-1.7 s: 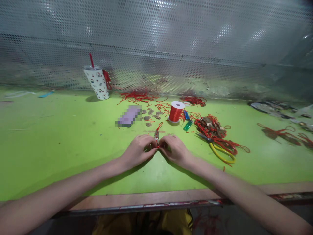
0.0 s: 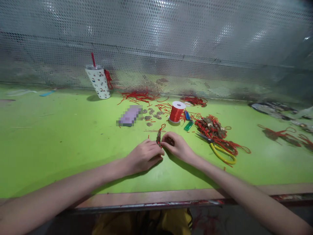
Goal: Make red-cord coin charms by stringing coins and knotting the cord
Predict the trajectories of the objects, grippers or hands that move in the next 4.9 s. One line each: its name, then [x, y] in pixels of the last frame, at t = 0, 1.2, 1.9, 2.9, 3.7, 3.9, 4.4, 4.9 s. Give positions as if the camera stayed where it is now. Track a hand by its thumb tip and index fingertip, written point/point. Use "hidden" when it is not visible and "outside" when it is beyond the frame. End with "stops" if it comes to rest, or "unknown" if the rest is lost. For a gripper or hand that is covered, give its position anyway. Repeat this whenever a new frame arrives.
left hand: [162, 156]/[162, 156] [159, 150]/[157, 150] [158, 152]/[156, 148] [158, 147]/[157, 142] [160, 147]/[159, 145] [161, 147]/[159, 145] [161, 150]/[160, 146] [160, 149]/[157, 149]
right hand: [161, 143]/[163, 144] [163, 144]/[161, 142] [160, 149]/[158, 151] [157, 157]/[156, 158] [161, 150]/[163, 152] [161, 147]/[163, 150] [161, 150]/[159, 151] [161, 149]/[160, 149]

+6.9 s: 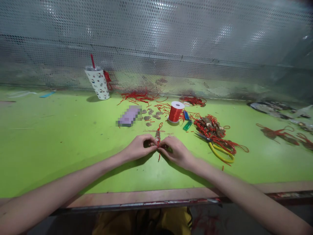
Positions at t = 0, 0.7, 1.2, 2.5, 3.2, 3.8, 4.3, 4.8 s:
left hand: [159, 147]/[157, 147] [157, 143]/[157, 143] [159, 145]/[157, 145] [157, 141]/[156, 143] [156, 143]/[158, 145] [161, 140]/[160, 144] [163, 136]/[160, 141] [159, 131]/[157, 136]
right hand: [158, 149]/[159, 149] [158, 150]/[158, 149] [158, 150]/[158, 150] [156, 158]/[157, 159] [162, 144]/[163, 144] [159, 146]/[166, 148] [164, 147]/[165, 150] [164, 140]/[167, 150]

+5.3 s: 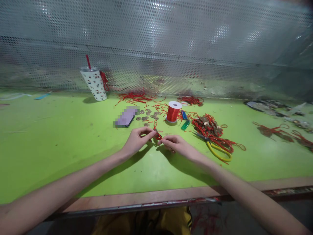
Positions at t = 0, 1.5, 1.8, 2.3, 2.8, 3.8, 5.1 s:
left hand: [158, 133]/[156, 136] [159, 145]/[162, 143] [153, 137]/[159, 135] [154, 133]/[152, 136] [160, 146]/[161, 146] [158, 143]/[160, 140] [158, 142]/[162, 141]

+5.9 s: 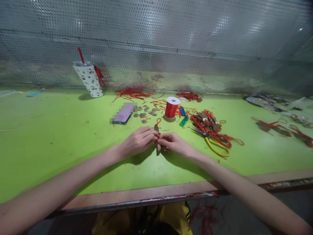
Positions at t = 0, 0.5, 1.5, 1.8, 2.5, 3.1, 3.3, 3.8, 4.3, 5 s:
left hand: [156, 140]/[157, 142] [155, 142]/[157, 145] [156, 139]/[156, 140] [156, 138]/[156, 139] [158, 138]/[156, 137] [158, 139]/[154, 137] [157, 139]/[154, 137] [151, 144]/[150, 148] [148, 150]/[149, 154] [144, 153]/[147, 158]
right hand: [155, 140]/[159, 149] [156, 144]/[161, 153] [159, 140]/[158, 143] [159, 139]/[157, 140] [159, 139]/[158, 140] [157, 139]/[157, 139] [158, 138]/[157, 138] [157, 138]/[157, 140] [156, 139]/[156, 141] [157, 143]/[157, 144]

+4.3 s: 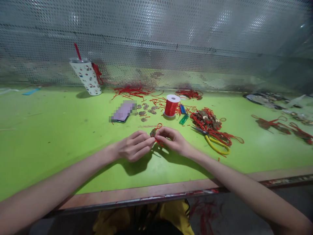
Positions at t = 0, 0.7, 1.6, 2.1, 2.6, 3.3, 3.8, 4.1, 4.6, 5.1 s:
left hand: [148, 148]/[149, 152] [144, 152]/[147, 157] [154, 139]/[148, 141] [155, 138]/[149, 140] [155, 142]/[150, 143] [143, 153]/[145, 159] [143, 153]/[144, 159] [145, 152]/[146, 158] [145, 152]/[149, 158] [146, 151]/[148, 157]
right hand: [155, 137]/[156, 139] [157, 142]/[157, 142] [157, 140]/[156, 139] [157, 139]/[156, 140] [158, 143]/[158, 142] [157, 140]/[156, 142] [156, 144]/[155, 145] [158, 145]/[156, 146] [158, 140]/[159, 144] [155, 140]/[161, 147]

